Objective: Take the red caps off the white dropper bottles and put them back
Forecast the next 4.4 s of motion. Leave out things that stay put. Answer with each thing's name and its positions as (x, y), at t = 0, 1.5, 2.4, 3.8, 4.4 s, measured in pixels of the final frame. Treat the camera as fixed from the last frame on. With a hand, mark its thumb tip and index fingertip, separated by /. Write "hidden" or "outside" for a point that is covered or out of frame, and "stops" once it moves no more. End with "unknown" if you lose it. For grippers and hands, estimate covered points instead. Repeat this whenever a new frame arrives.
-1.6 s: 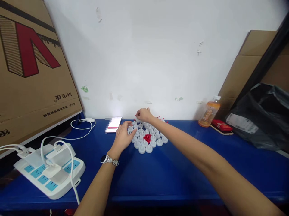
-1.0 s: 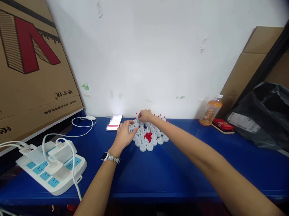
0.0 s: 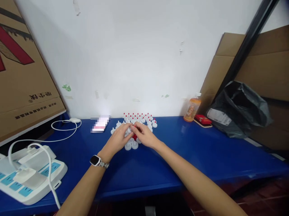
left hand: (134, 132)/(135, 128) (126, 131)/(125, 131) (122, 132)/(125, 131) (132, 131)/(133, 125) (127, 129)/(126, 123)
right hand: (131, 128)/(136, 134) (130, 124)/(128, 123) (129, 125)/(127, 125) (134, 123)/(135, 131) (135, 131)/(135, 132)

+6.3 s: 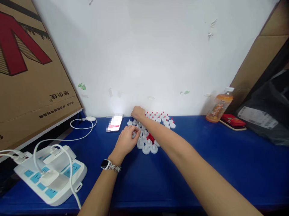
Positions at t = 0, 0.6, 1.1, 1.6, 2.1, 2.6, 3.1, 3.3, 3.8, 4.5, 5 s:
white dropper bottle: (138, 121) (146, 131) (144, 129) (149, 120) (143, 123) hidden hidden hidden hidden hidden hidden
white dropper bottle: hidden hidden hidden hidden hidden hidden hidden (148, 118) (149, 130) (143, 127) (150, 125)
left hand: (140, 132)/(140, 134) (151, 133)/(149, 126) (147, 132)/(145, 125) (148, 131)/(143, 124) (146, 131)/(144, 133) (147, 133)/(146, 136) (147, 133)/(145, 136) (146, 133)/(145, 135) (150, 134)/(149, 127) (144, 131)/(142, 124) (148, 130)/(146, 124)

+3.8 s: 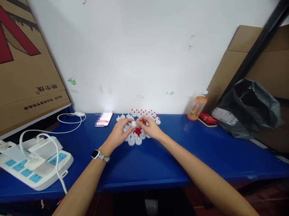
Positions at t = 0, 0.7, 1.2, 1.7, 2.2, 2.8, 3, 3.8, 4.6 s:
white dropper bottle: (134, 124) (129, 121) (136, 119) (134, 113) (131, 120) hidden hidden hidden hidden
left hand: (135, 127)/(135, 122) (130, 125)/(129, 119) (134, 124)/(133, 119) (135, 119)/(134, 120) (133, 121)/(132, 120) (131, 122)/(129, 121) (131, 121)/(128, 121) (141, 122)/(141, 117) (136, 123)/(134, 118)
right hand: (137, 122)/(138, 125) (139, 125)/(144, 127) (138, 116)/(138, 117) (137, 111)/(136, 112) (135, 119)/(134, 120) (132, 110)/(134, 108) (132, 108)/(133, 107) (142, 115)/(144, 124) (135, 118)/(136, 120)

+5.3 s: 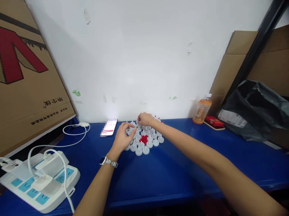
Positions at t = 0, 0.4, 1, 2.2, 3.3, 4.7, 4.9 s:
white dropper bottle: hidden hidden (137, 120) (140, 130) (142, 119) hidden hidden
left hand: (136, 129)/(135, 128) (135, 129)/(134, 129) (134, 128)/(133, 129) (142, 134)/(141, 127) (139, 132)/(138, 132) (147, 133)/(149, 126) (148, 131)/(148, 125)
right hand: (140, 123)/(139, 122) (139, 125)/(138, 124) (138, 119)/(138, 118) (145, 129)/(144, 129) (141, 117)/(141, 117) (150, 125)/(152, 133) (150, 123)/(152, 132)

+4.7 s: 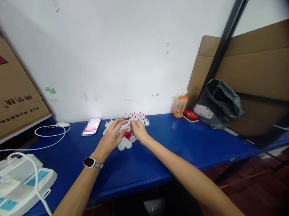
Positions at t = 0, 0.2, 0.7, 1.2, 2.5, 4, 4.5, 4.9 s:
white dropper bottle: (127, 125) (126, 124) (118, 126) (125, 128) (126, 119) hidden hidden hidden
left hand: (127, 129)/(130, 122) (128, 127)/(128, 121) (119, 128)/(118, 123) (127, 131)/(125, 123) (122, 129)/(122, 130) (125, 130)/(121, 121) (123, 131)/(123, 128) (123, 131)/(123, 129)
right hand: (131, 121)/(133, 129) (130, 120)/(132, 128) (129, 129)/(133, 131) (126, 124)/(128, 124) (126, 113)/(126, 113) (125, 118)/(125, 119) (126, 117)/(125, 118) (129, 118)/(130, 118)

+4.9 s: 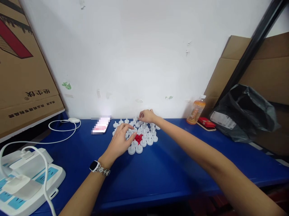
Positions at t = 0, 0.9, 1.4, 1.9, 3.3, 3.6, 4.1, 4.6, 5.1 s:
white dropper bottle: hidden (138, 128) (138, 128) (139, 128) (139, 122) hidden hidden hidden hidden
white dropper bottle: hidden hidden hidden hidden hidden (146, 120) (138, 128) (140, 131) (138, 129)
left hand: (135, 133)/(135, 130) (139, 133)/(139, 127) (139, 133)/(141, 126) (139, 129)/(139, 124) (137, 132)/(137, 133) (137, 132)/(137, 133) (141, 132)/(138, 125) (143, 135)/(141, 128) (140, 133)/(139, 127)
right hand: (139, 119)/(140, 119) (142, 125)/(145, 132) (141, 123)/(144, 132) (144, 120)/(148, 130) (141, 118)/(139, 118) (146, 118)/(146, 118) (143, 124)/(142, 126) (144, 126)/(144, 134) (141, 124)/(143, 135)

